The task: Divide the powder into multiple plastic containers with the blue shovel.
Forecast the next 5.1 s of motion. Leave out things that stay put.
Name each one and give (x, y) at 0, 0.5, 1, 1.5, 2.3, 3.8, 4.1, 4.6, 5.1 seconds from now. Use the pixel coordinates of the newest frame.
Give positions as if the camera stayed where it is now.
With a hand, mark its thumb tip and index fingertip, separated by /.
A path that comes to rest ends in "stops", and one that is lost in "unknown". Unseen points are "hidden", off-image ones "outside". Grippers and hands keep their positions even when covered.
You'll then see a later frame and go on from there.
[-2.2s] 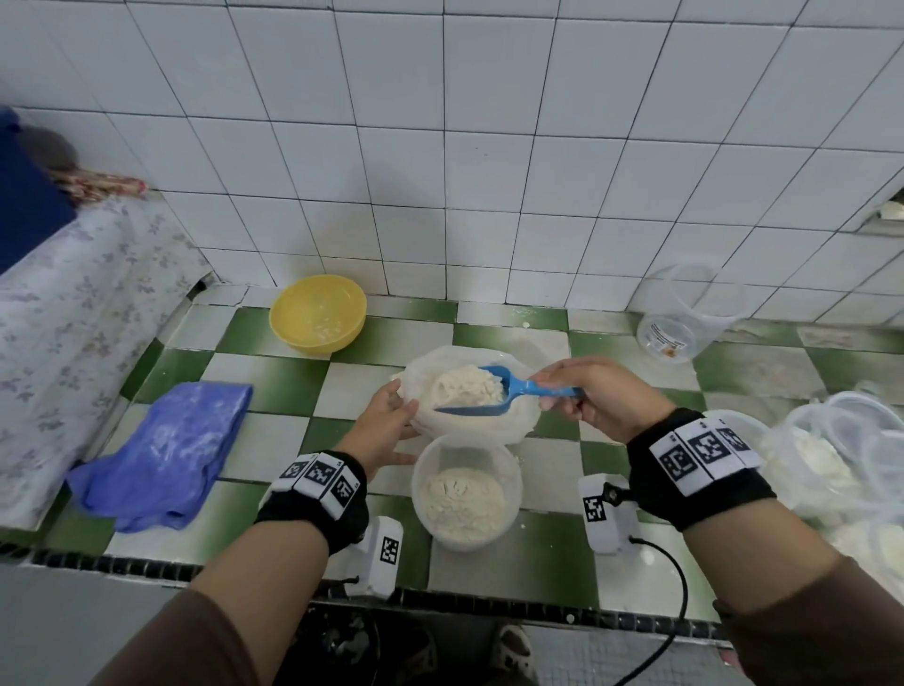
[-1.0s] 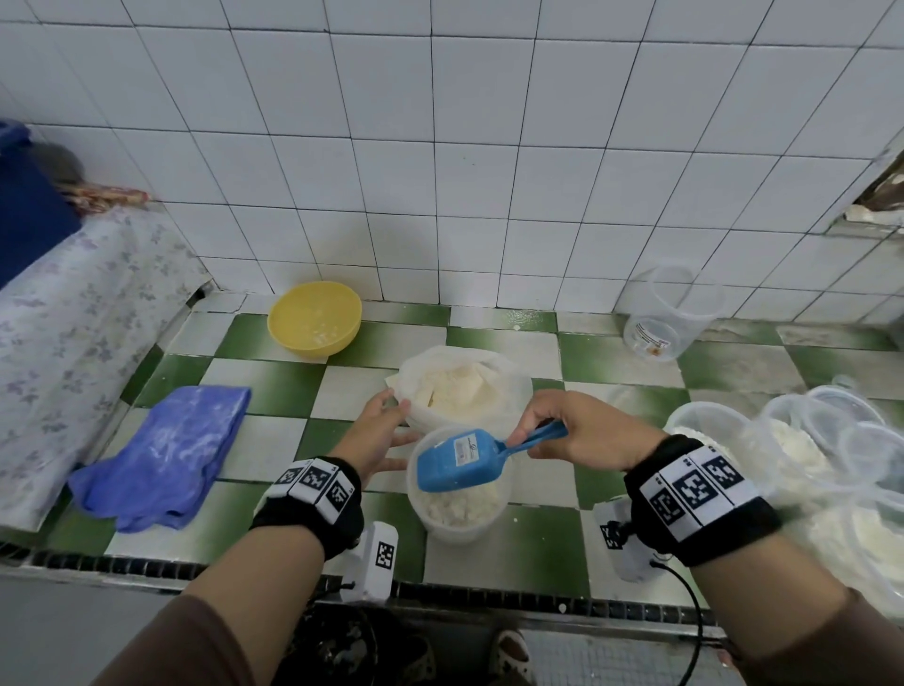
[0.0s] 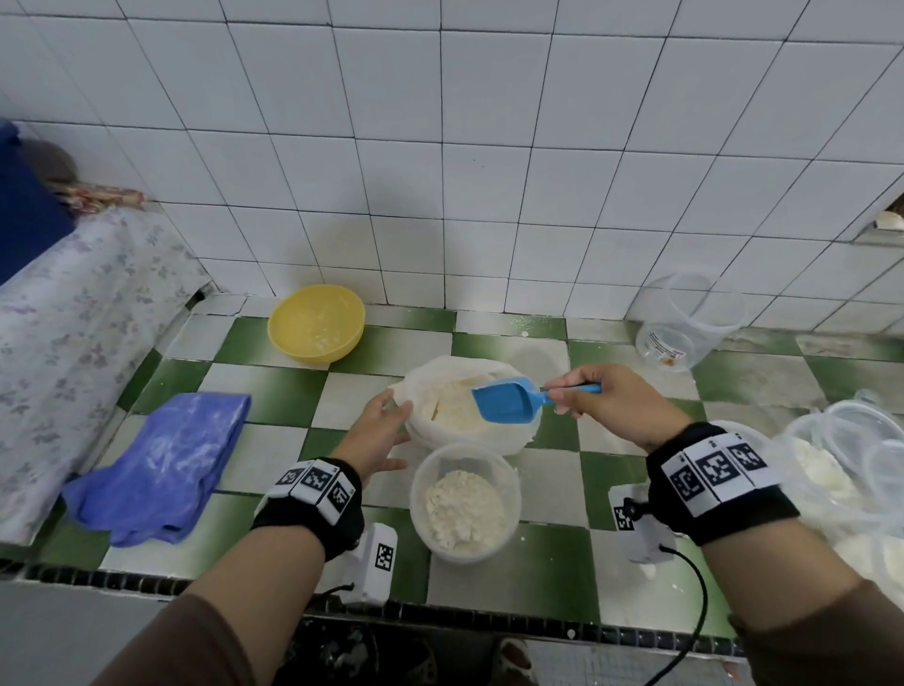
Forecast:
blue plastic scoop: (523, 400) (498, 382) (487, 382) (466, 394) (485, 397) (488, 479) (499, 439) (515, 380) (497, 396)
left hand: (412, 406)/(394, 393) (412, 391)/(395, 375) (415, 390)/(400, 375) (417, 387)/(403, 370) (412, 407)/(396, 384) (414, 435)/(396, 407) (415, 431)/(399, 406) (425, 415)/(404, 396) (421, 405)/(403, 392)
right hand: (550, 395)/(550, 401) (513, 378)/(515, 384) (503, 373)/(503, 382) (481, 383)/(487, 396) (509, 393)/(511, 407) (534, 473)/(523, 470) (547, 438)/(533, 437) (540, 373)/(535, 373) (519, 382)/(514, 389)

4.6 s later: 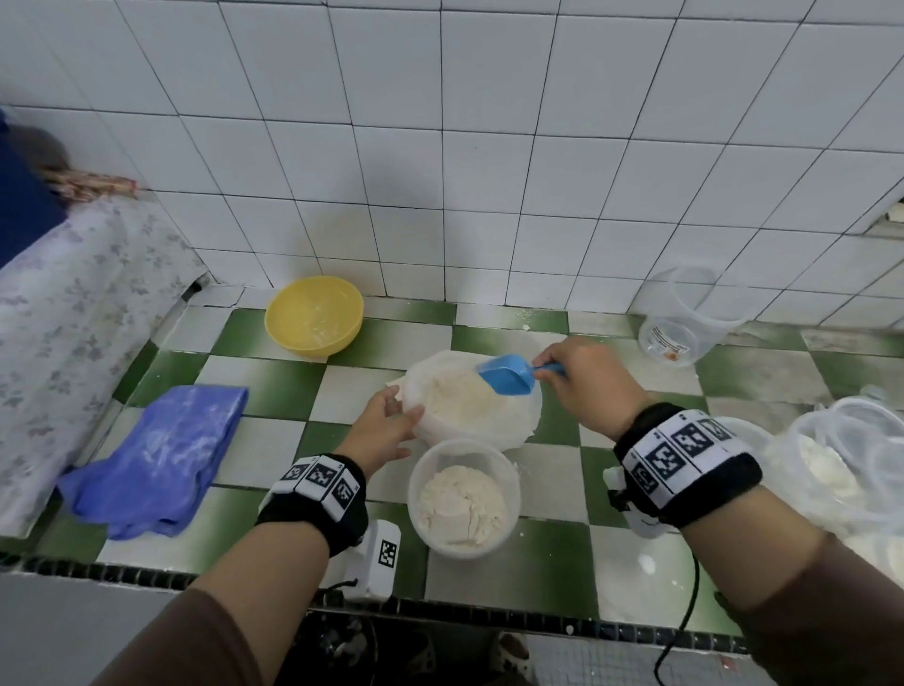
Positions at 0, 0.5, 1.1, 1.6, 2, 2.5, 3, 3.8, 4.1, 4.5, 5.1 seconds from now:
blue plastic scoop: (516, 375) (496, 391) (488, 405) (480, 404) (485, 401) (498, 394) (507, 459) (490, 480) (500, 443) (513, 389) (490, 381)
left hand: (424, 410)/(402, 391) (419, 400)/(402, 386) (422, 400)/(408, 383) (428, 397)/(411, 375) (422, 407)/(399, 379) (421, 417)/(395, 386) (420, 427)/(387, 397) (417, 428)/(389, 397) (415, 424)/(387, 395) (415, 416)/(385, 391) (415, 386)/(393, 368)
right hand: (540, 368)/(535, 368) (519, 376)/(515, 384) (512, 393)/(509, 405) (497, 392)/(499, 409) (513, 389)/(510, 408) (539, 391)/(525, 396) (552, 444)/(537, 452) (539, 473)/(525, 464) (553, 444)/(539, 438) (564, 400)/(551, 396) (520, 386)/(509, 382)

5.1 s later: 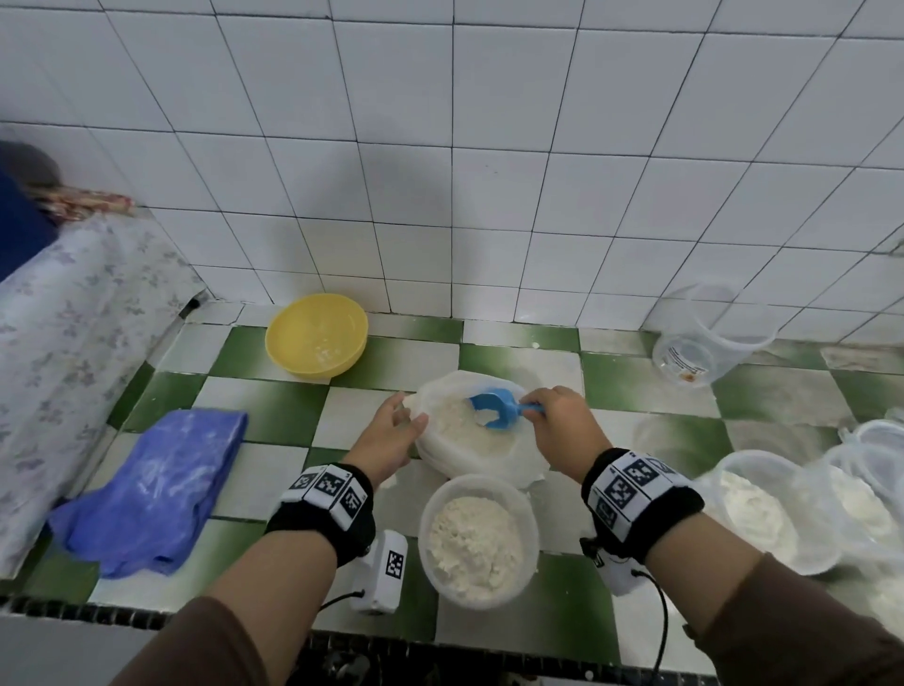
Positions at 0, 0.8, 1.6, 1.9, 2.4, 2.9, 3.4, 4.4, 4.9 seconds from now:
blue plastic scoop: (503, 409) (477, 422) (514, 432) (520, 494) (508, 528) (518, 498) (510, 547) (507, 519) (533, 421)
left hand: (425, 415)/(401, 394) (431, 415)/(410, 392) (437, 449)/(415, 417) (444, 461)/(420, 425) (443, 472)/(420, 430) (444, 470)/(419, 431) (437, 469)/(417, 429) (430, 465)/(409, 427) (431, 454)/(411, 427)
right hand: (534, 415)/(522, 409) (499, 417)/(499, 431) (559, 436)/(547, 437) (572, 497)/(554, 495) (562, 531)/(544, 526) (574, 502)/(560, 500) (548, 519)/(527, 522) (551, 506)/(530, 509) (580, 425)/(564, 422)

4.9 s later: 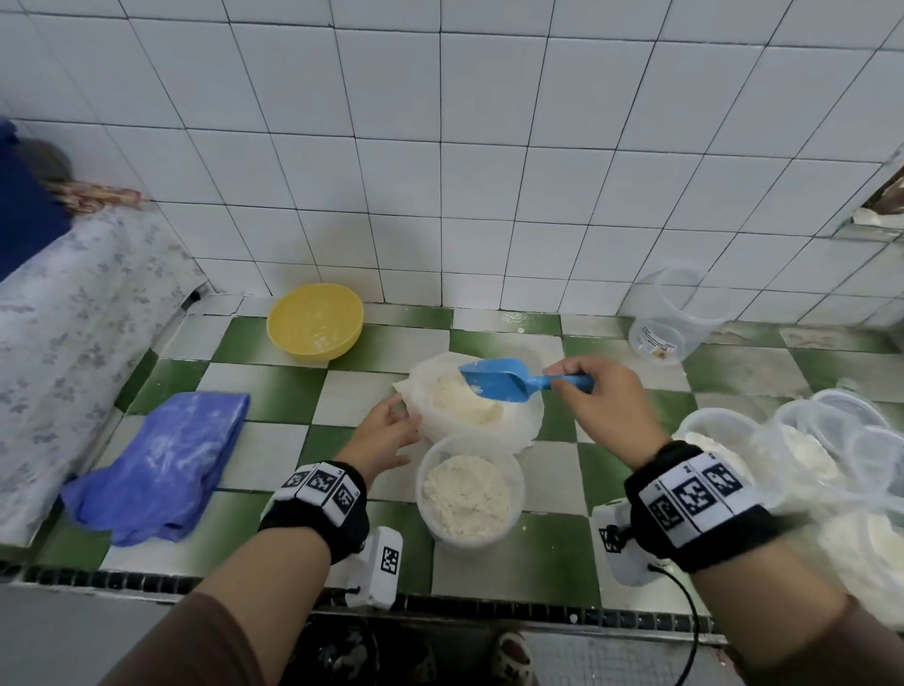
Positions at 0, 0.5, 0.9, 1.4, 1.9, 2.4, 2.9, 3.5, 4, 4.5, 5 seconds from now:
blue plastic scoop: (517, 380) (476, 411) (483, 413) (478, 405) stops
clear plastic container with powder: (470, 491) (470, 491) (470, 491) (480, 497) (601, 444) (737, 342) (735, 355) (716, 378) stops
empty clear plastic container: (678, 315) (678, 315) (678, 315) (678, 315) (678, 315) (678, 315) (678, 315) (678, 315) (678, 315) (675, 315) (674, 276)
left hand: (424, 418)/(406, 397) (429, 421)/(409, 406) (441, 432)/(438, 440) (449, 465)/(449, 467) (556, 391)/(564, 392) (702, 301)/(713, 296) (716, 322)/(703, 316) (697, 355)/(689, 350) (673, 343)/(667, 345) (653, 341)/(647, 348) (662, 268)/(642, 270)
right hand: (559, 381)/(544, 380) (518, 429)/(499, 409) (516, 423)/(513, 406) (518, 476)/(500, 443) (655, 404)/(631, 377) (811, 328)/(793, 301) (805, 351)/(786, 327) (764, 378)/(759, 366) (736, 300)/(747, 309) (714, 319)/(714, 321) (737, 266)/(714, 248)

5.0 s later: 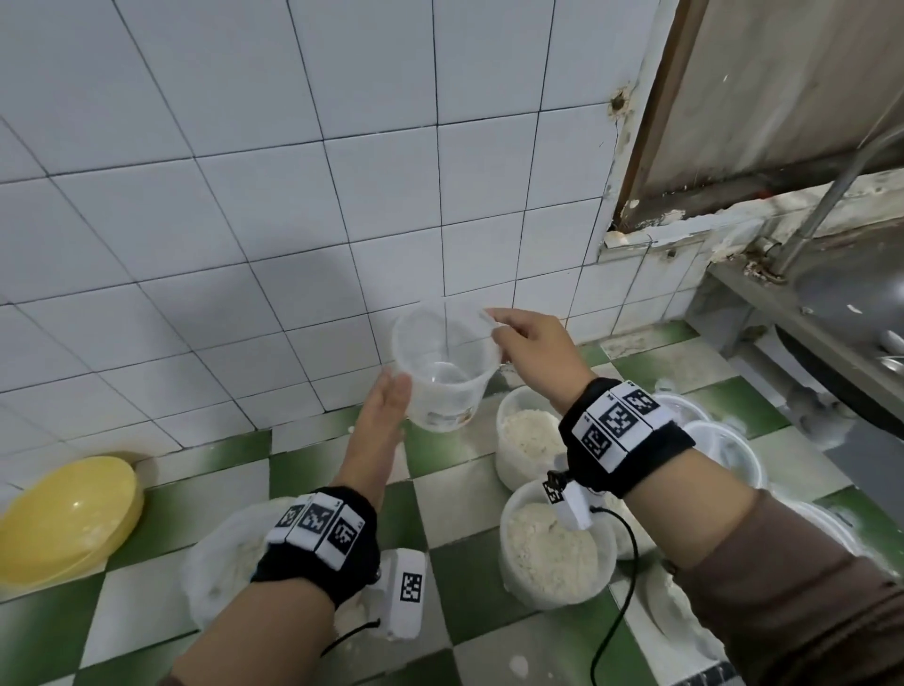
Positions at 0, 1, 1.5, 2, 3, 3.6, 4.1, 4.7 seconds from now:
blue plastic scoop: (284, 575) (284, 575) (284, 575) (284, 575) (296, 546) (265, 568) (330, 515) (314, 527)
empty clear plastic container: (445, 364) outside outside stops
white plastic bag of powder: (240, 560) (240, 560) (240, 560) (240, 560) (279, 553) (252, 566) (285, 542) (272, 555)
left hand: (409, 375)/(413, 364) outside/(184, 661) outside/(231, 650) (152, 610)/(163, 583) (188, 564)/(176, 511) (213, 572)/(242, 540) (208, 533)/(236, 500) (176, 544)/(183, 508)
right hand: (499, 336)/(472, 324) (275, 643)/(231, 651) (291, 670)/(254, 664) (361, 547)/(359, 534) (365, 496)/(370, 459) (306, 522)/(289, 537) (361, 514)/(352, 479) (372, 515)/(373, 455)

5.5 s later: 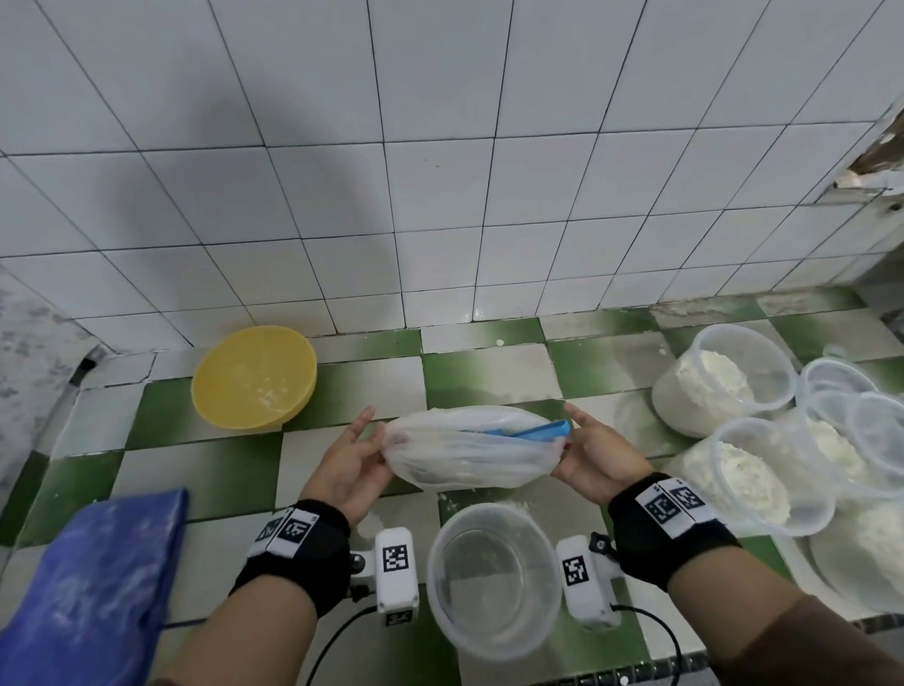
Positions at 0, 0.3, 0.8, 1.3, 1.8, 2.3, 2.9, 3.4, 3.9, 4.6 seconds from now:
blue plastic scoop: (520, 433) (501, 454) (497, 443) (497, 443) (508, 429) (503, 437) (500, 452) (489, 444) (490, 457) (532, 441)
left hand: (392, 438)/(384, 409) (384, 434)/(386, 409) (396, 421)/(399, 400) (416, 439)/(433, 422) (390, 423)/(407, 401) (390, 438)/(383, 417) (389, 441)/(388, 409) (408, 444)/(396, 413) (418, 485)/(395, 434) (417, 492)/(440, 464)
right hand: (547, 451)/(548, 408) (550, 422)/(544, 404) (543, 415)/(531, 404) (522, 425)/(508, 431) (545, 429)/(528, 408) (548, 448)/(562, 408) (550, 433)/(554, 410) (535, 437)/(543, 405) (548, 458)/(505, 441) (587, 440)/(556, 434)

